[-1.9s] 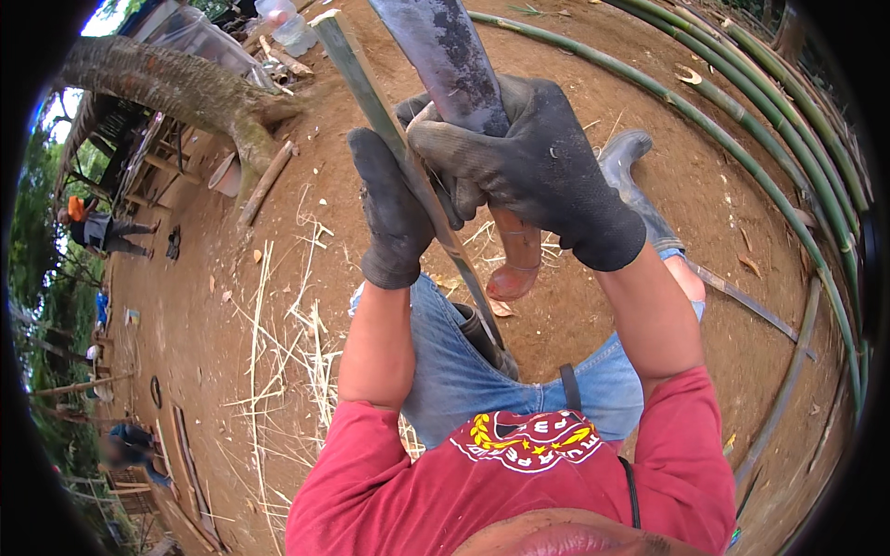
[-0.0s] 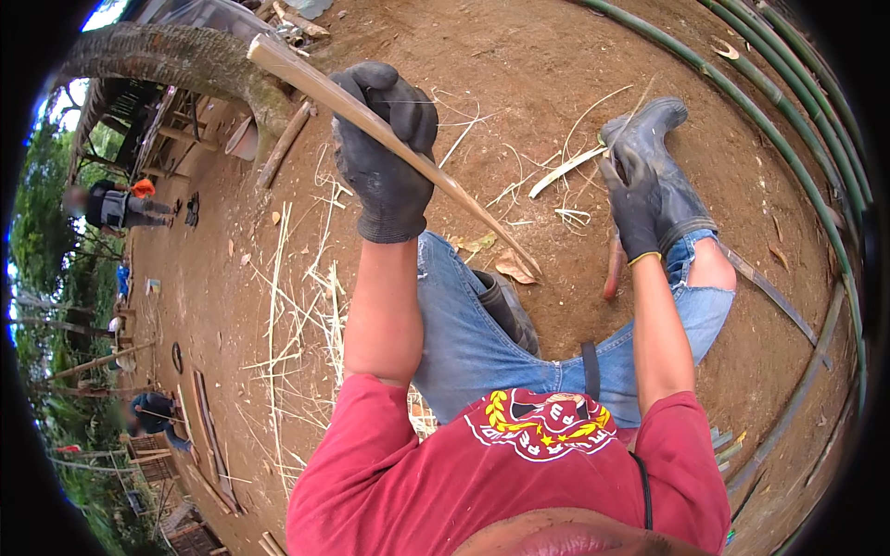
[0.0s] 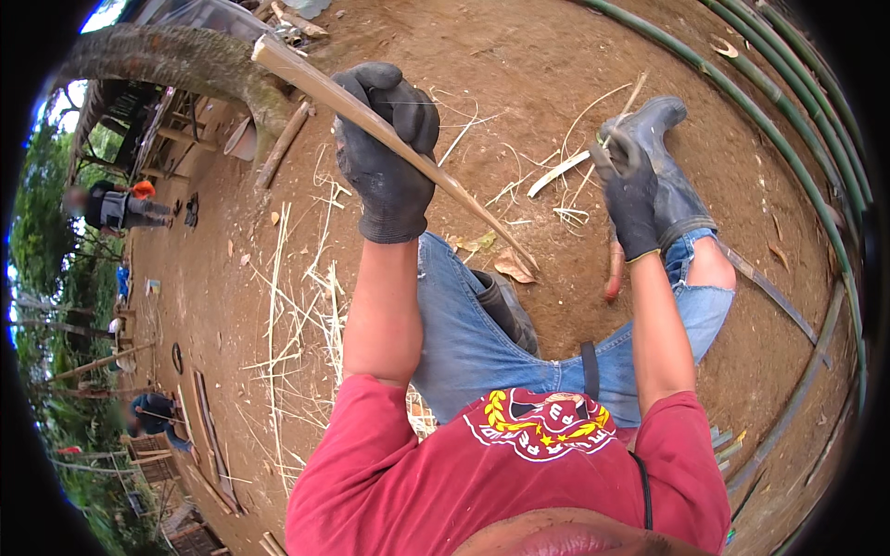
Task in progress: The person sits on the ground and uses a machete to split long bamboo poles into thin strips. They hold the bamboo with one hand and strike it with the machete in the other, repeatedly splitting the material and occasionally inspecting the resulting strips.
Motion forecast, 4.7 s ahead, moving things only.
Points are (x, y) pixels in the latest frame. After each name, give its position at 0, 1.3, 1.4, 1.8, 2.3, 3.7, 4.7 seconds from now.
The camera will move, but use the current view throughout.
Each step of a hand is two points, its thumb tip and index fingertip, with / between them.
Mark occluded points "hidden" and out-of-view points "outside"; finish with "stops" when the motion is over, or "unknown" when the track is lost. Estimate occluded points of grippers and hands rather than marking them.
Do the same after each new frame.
bamboo strip with a tan inner face and dark green back: (410, 157) (397, 132) (399, 133) (414, 151) (409, 159) (471, 133) (439, 161)
left hand: (346, 89)/(389, 81) (359, 99)/(394, 90) (345, 97)/(399, 88) (332, 101)/(392, 92) (337, 103)/(392, 89) (496, 116)/(489, 105) (372, 85)/(399, 53)
right hand: (593, 148)/(612, 133) (414, 145)/(425, 129) (415, 144)/(428, 130) (461, 141)/(477, 109) (534, 86)/(563, 58) (483, 227)/(489, 221) (457, 165)/(457, 139)

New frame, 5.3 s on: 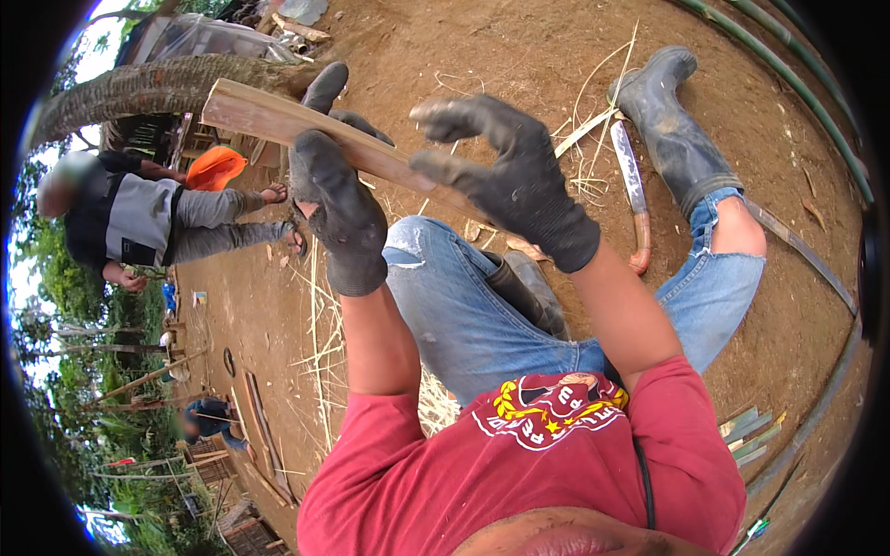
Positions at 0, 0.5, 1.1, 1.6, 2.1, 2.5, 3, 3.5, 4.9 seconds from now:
bamboo strip with a tan inner face and dark green back: (392, 167) (389, 159) (393, 159) (391, 145) (397, 149) (400, 144) (405, 130) (410, 123) (420, 112)
left hand: (311, 144)/(333, 81) (315, 131)/(332, 81) (324, 128)/(333, 90) (387, 142)/(375, 97) (399, 152)/(397, 122) (410, 152)/(406, 127) (333, 129)/(362, 96) (250, 62)/(263, 66) (290, 51)/(286, 37)
right hand: (424, 150)/(435, 119) (509, 57)/(520, 54) (434, 140)/(453, 123) (440, 108)/(441, 73) (406, 70)/(413, 54) (355, 77)/(366, 59) (377, 101)/(398, 80) (385, 90)/(407, 71) (398, 79)/(418, 64)

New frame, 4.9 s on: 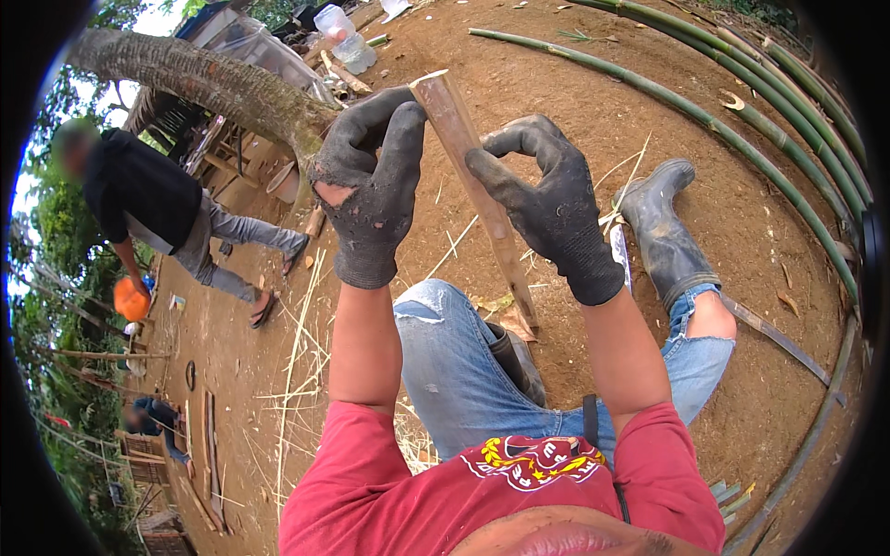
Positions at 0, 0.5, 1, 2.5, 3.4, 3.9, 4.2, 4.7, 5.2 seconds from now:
left hand: (410, 114)/(403, 99) (378, 102)/(386, 88) (416, 113)/(417, 105) (423, 103)/(418, 92) (468, 122)/(459, 125) (462, 120)/(450, 126) (458, 121)/(448, 129) (480, 147)/(465, 131) (463, 142)/(469, 114)
right hand: (476, 165)/(490, 156) (477, 164)/(494, 155) (480, 165)/(498, 154) (487, 158)/(502, 151) (489, 113)/(501, 92) (483, 51)/(486, 44) (494, 69)/(491, 62) (492, 76)/(492, 77) (492, 212)/(491, 202)

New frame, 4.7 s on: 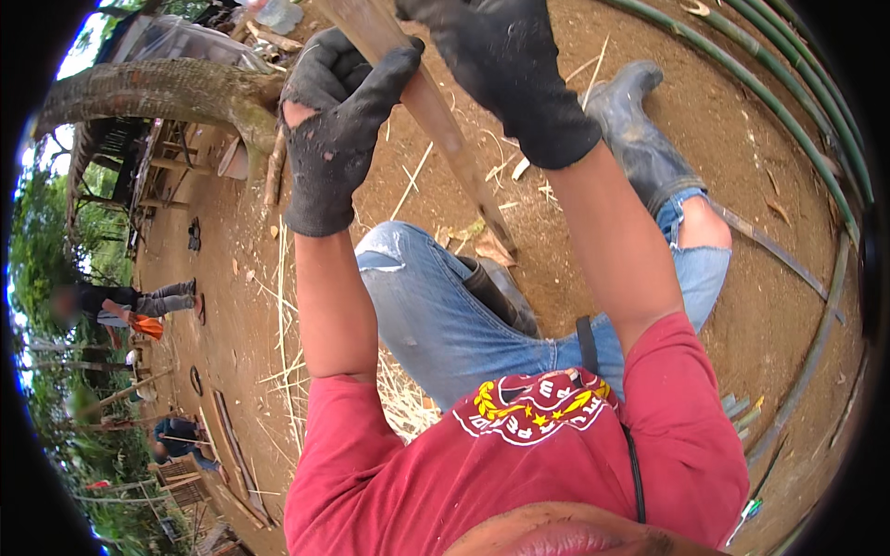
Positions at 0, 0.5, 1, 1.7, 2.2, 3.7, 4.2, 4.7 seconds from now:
bamboo strip with a tan inner face and dark green back: (438, 122) (419, 122) (398, 140) (370, 144) (375, 132) hidden (662, 400) hidden
left hand: (404, 56)/(386, 43) (387, 57)/(389, 25) (336, 78)/(352, 54) (343, 74)/(329, 46) (315, 68)/(314, 56) unknown
right hand: outside (441, 131)/(439, 121) (450, 160)/(455, 114) (492, 249)/(494, 225) (461, 214)/(471, 210) unknown

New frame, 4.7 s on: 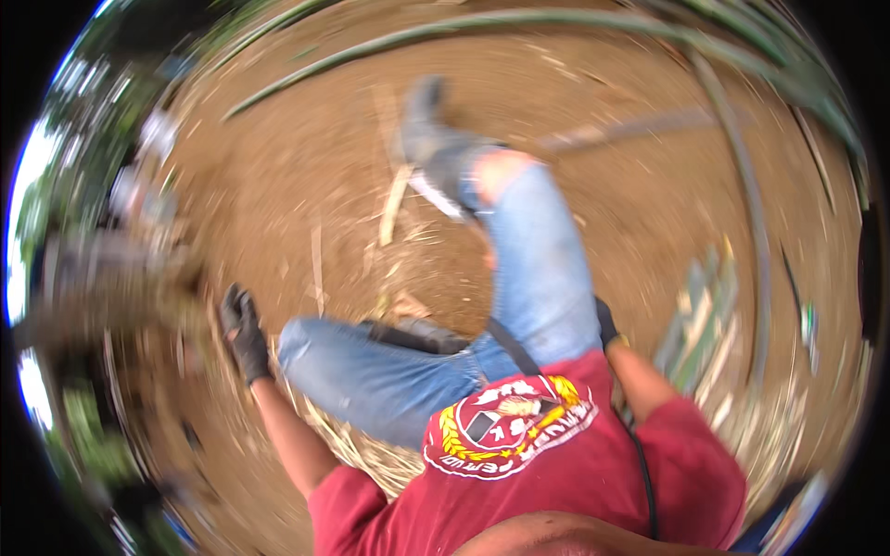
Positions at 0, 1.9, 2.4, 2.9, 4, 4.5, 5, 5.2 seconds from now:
left hand: (251, 296)/(242, 286) (604, 445)/(642, 456) unknown
right hand: (584, 306)/(580, 297) (252, 442)/(242, 426) (361, 494)/(348, 495) (375, 492)/(363, 490) (380, 465)/(372, 475) (381, 450)/(374, 464) (380, 449)/(372, 459) (379, 447)/(371, 456)

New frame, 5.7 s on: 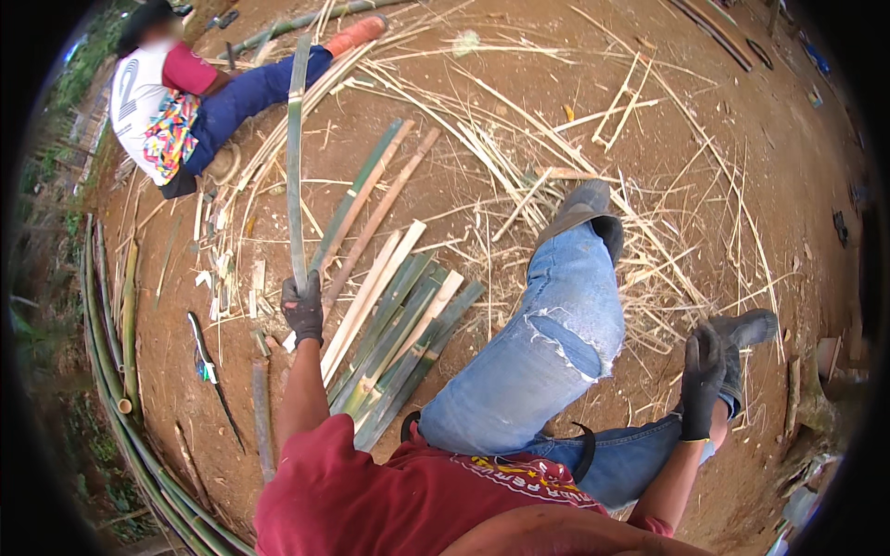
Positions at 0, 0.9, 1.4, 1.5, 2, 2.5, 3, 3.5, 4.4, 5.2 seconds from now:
gray-green bamboo strip: (293, 160) (671, 224) (662, 195) (665, 200) (659, 199) (676, 196) (693, 194) (742, 271) (709, 242) (752, 265)
left hand: (311, 272)/(305, 278) (673, 231)/(671, 210) (671, 223)/(655, 186) (661, 215)/(648, 180) (669, 208)/(657, 185) (677, 228)/(662, 196) (705, 216)/(677, 187) (723, 274)/(702, 245) (762, 248)/(754, 229) (675, 324)/(682, 297)
right hand: (688, 345)/(701, 328) (468, 510)/(429, 513) (511, 423)/(486, 418) (576, 373)/(579, 355) (769, 412)/(800, 385) (501, 409)/(483, 364) (802, 275)/(797, 262) (786, 298)/(781, 281) (722, 266)/(700, 269) (799, 356)/(796, 339)

